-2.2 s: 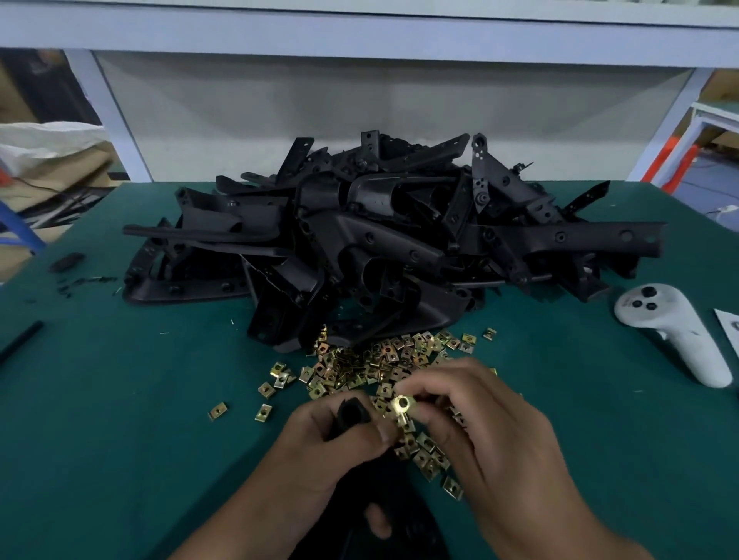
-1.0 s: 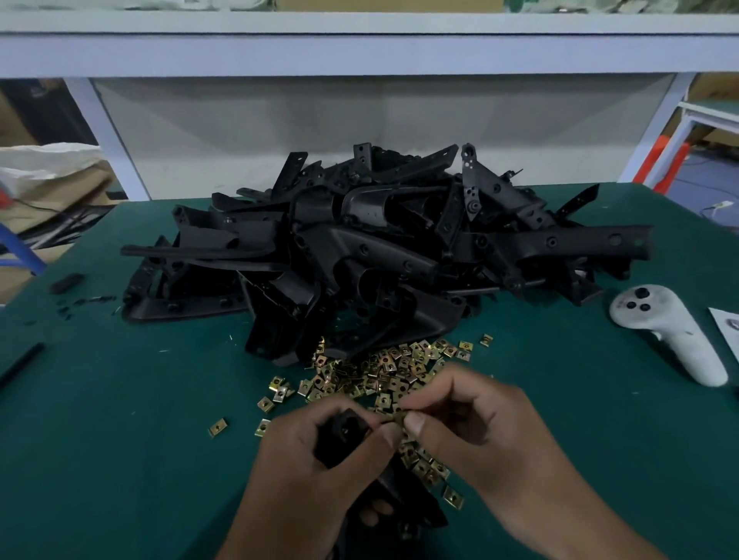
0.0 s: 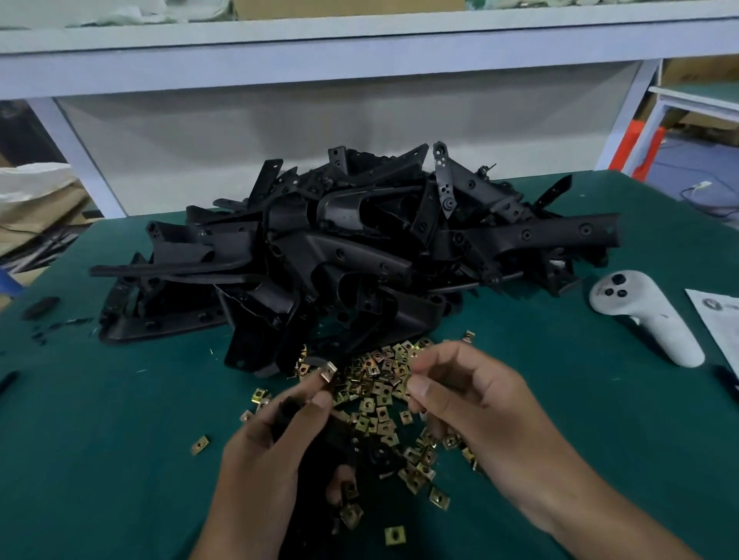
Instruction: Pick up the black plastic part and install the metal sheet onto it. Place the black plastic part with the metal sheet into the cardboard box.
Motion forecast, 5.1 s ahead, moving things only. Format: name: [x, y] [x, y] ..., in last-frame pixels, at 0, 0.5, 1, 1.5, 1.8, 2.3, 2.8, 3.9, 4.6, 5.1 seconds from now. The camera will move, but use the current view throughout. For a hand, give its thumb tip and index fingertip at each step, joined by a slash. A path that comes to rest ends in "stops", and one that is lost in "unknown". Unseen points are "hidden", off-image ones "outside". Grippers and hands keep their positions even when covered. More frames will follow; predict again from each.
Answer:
black plastic part: [323, 462] [345, 474] [342, 470] [342, 470] [334, 481] [318, 473] [348, 486] outside hidden hidden
brass metal clip: [328, 371] [359, 407] hidden hidden hidden hidden hidden [723, 505] hidden hidden
brass metal clip: hidden [374, 440] [375, 446] [373, 449] [370, 454] [348, 456] [383, 469] outside hidden hidden
left hand: [335, 402]/[339, 378] [357, 421]/[356, 424] [350, 417]/[350, 421] [344, 419]/[349, 427] [343, 414]/[349, 428] [328, 404]/[328, 417] [365, 428]/[362, 424] [736, 556]/[728, 472] outside [285, 359]/[266, 326]
right hand: [405, 387]/[404, 381] [377, 438]/[371, 426] [373, 442]/[367, 431] [377, 447]/[367, 436] [379, 456]/[362, 446] [353, 502]/[335, 438] [399, 394]/[395, 397] outside outside [486, 370]/[464, 359]

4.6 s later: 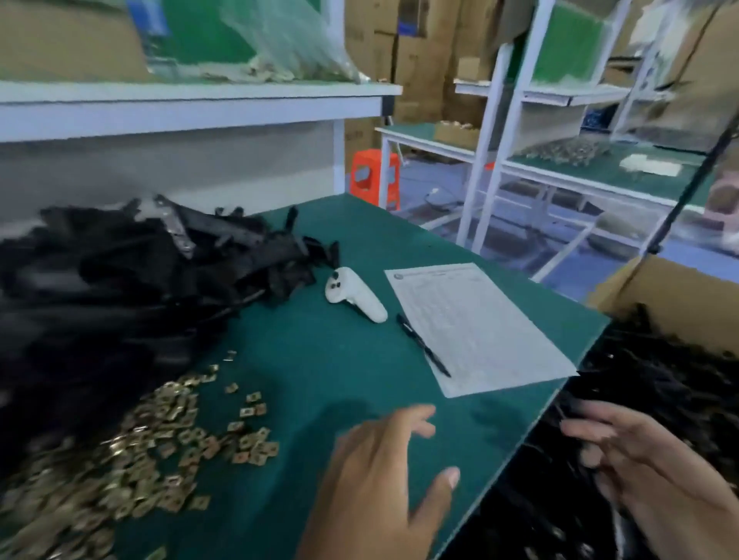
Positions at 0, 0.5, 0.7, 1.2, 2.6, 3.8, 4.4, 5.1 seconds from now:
black plastic part: [70, 384] [70, 384] [70, 384] [15, 393] [1, 445] [70, 504] [62, 503] [53, 505]
brass metal clip: hidden hidden [137, 387] [147, 382] [95, 405] [85, 448] [88, 439] [87, 460]
left hand: [452, 484]/[441, 416] outside [11, 467]/outside outside outside/[30, 412] [47, 511]/[103, 510] [34, 519]/[106, 483] [52, 496]/[111, 484]
right hand: [595, 423]/[569, 400] [195, 380]/[160, 379] [142, 396]/[111, 397] [149, 393]/[125, 391] [98, 408]/[97, 387] [91, 445]/[90, 444] [95, 443]/[90, 441] [92, 449]/[93, 454]

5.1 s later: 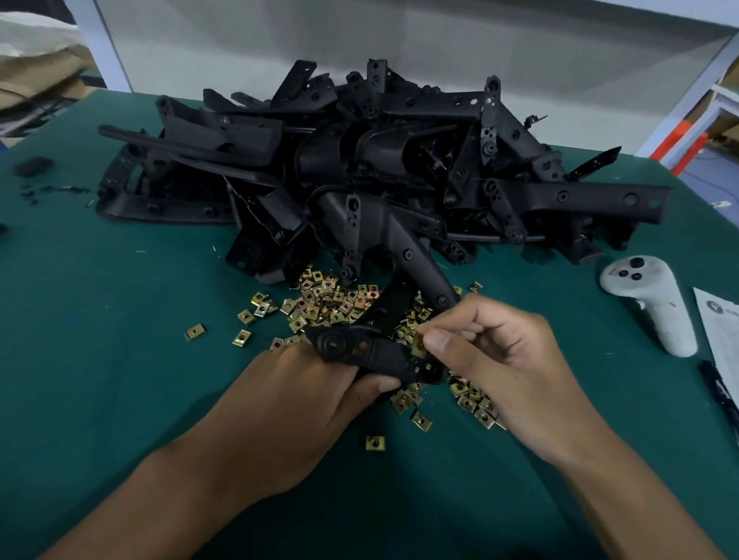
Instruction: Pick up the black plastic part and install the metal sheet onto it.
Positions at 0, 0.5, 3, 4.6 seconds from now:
black plastic part: [369, 360] [350, 330] hidden [397, 369]
brass metal clip: [418, 345] [385, 312] hidden [431, 348]
brass metal clip: hidden hidden [410, 367] [376, 340]
left hand: [395, 364]/[399, 367] [364, 330]/[363, 349] unknown
right hand: [428, 339]/[422, 342] [438, 322]/[404, 316] [418, 368]/[413, 339] [397, 386]/[394, 304]

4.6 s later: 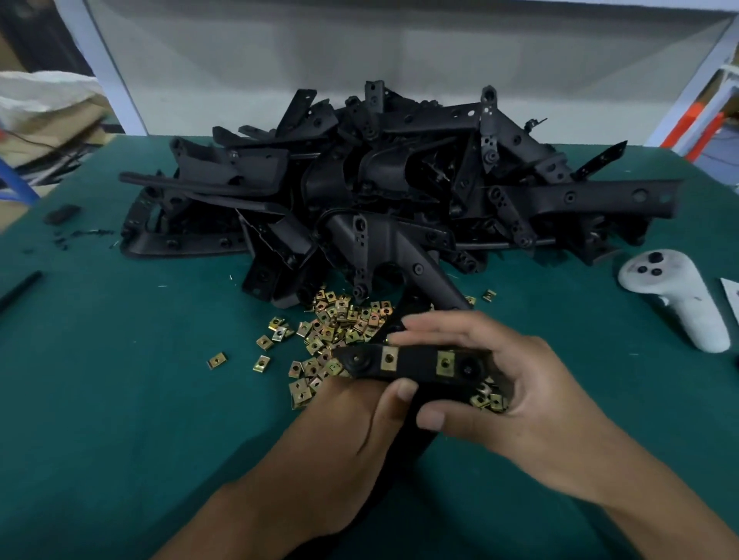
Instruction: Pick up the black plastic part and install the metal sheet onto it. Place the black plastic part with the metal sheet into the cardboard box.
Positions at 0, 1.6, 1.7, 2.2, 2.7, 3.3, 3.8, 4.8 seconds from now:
black plastic part: [402, 256] [402, 256] [402, 256] [402, 256] [294, 308] [289, 328] [354, 351] [383, 373]
left hand: [415, 372]/[427, 431] outside outside unknown

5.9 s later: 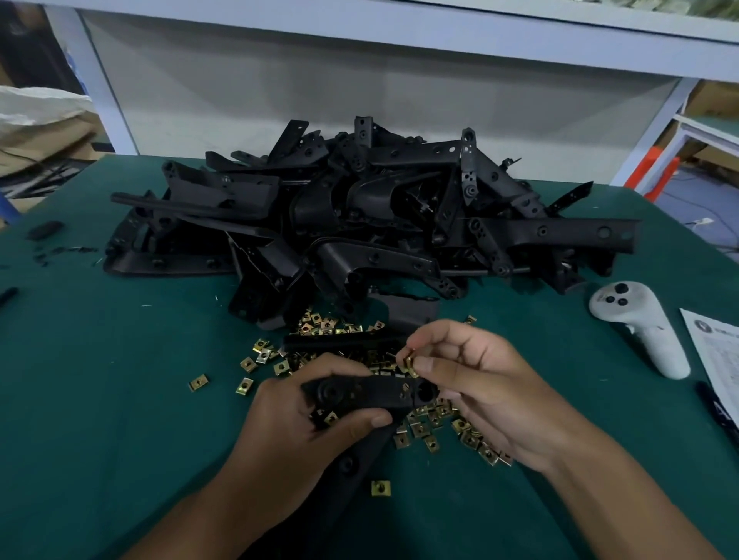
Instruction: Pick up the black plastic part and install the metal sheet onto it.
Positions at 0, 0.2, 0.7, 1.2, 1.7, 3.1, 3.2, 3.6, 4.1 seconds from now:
black plastic part: [364, 410] [364, 410] [366, 412] [363, 406] [352, 392] [399, 434] [399, 434] [402, 435] [403, 438]
brass metal clip: [410, 364] [410, 364] [405, 369] [405, 373] [385, 357] [443, 423] stops
brass metal clip: hidden hidden hidden hidden hidden [398, 378] [399, 378] [414, 369] [397, 384]
left hand: [386, 408]/[379, 381] [387, 409]/[381, 380] [392, 411]/[386, 381] [385, 407]/[380, 378] [365, 384]/[357, 358] [400, 432]/[396, 430] [404, 431]/[400, 425] [400, 432]/[396, 425] [399, 434]/[405, 424]
right hand: [416, 367]/[403, 345] [416, 364]/[405, 350] [406, 359]/[398, 356] [417, 353]/[396, 358] [432, 368]/[395, 336] [399, 378]/[388, 363] [400, 380]/[390, 371] [414, 367]/[415, 373] [399, 381]/[397, 382]

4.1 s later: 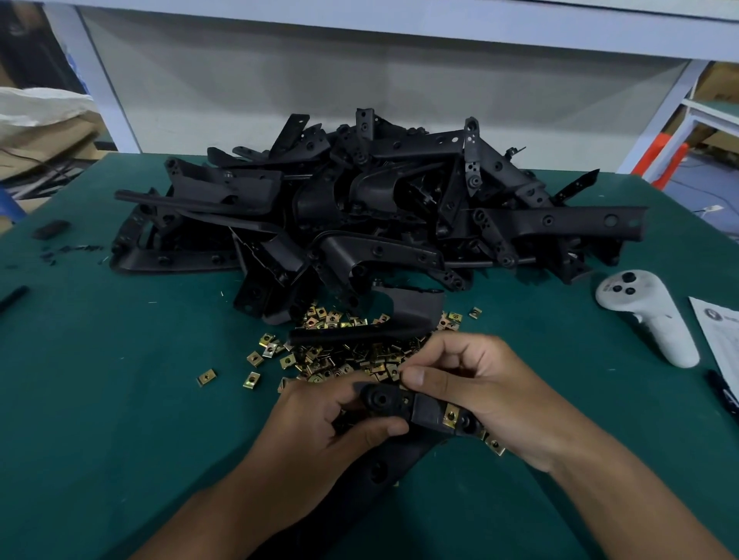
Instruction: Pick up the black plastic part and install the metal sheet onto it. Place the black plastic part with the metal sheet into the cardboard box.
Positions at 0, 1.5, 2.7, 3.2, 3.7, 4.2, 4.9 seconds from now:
black plastic part: [410, 430] [398, 419] [388, 397] outside hidden hidden hidden
black plastic part: [386, 323] [386, 323] [386, 323] [386, 323] [388, 326] [390, 329] [268, 254]
brass metal clip: [451, 416] [445, 406] [418, 355] outside hidden hidden hidden
brass metal clip: [403, 375] [398, 376] [368, 360] [671, 487] hidden hidden hidden
left hand: [405, 425]/[411, 415] [398, 409]/[386, 380] [370, 381]/[366, 349] [653, 509]/[639, 445] unknown
right hand: [405, 372]/[403, 374] [406, 357]/[394, 366] [407, 375]/[396, 343] [698, 522]/[712, 460] unknown

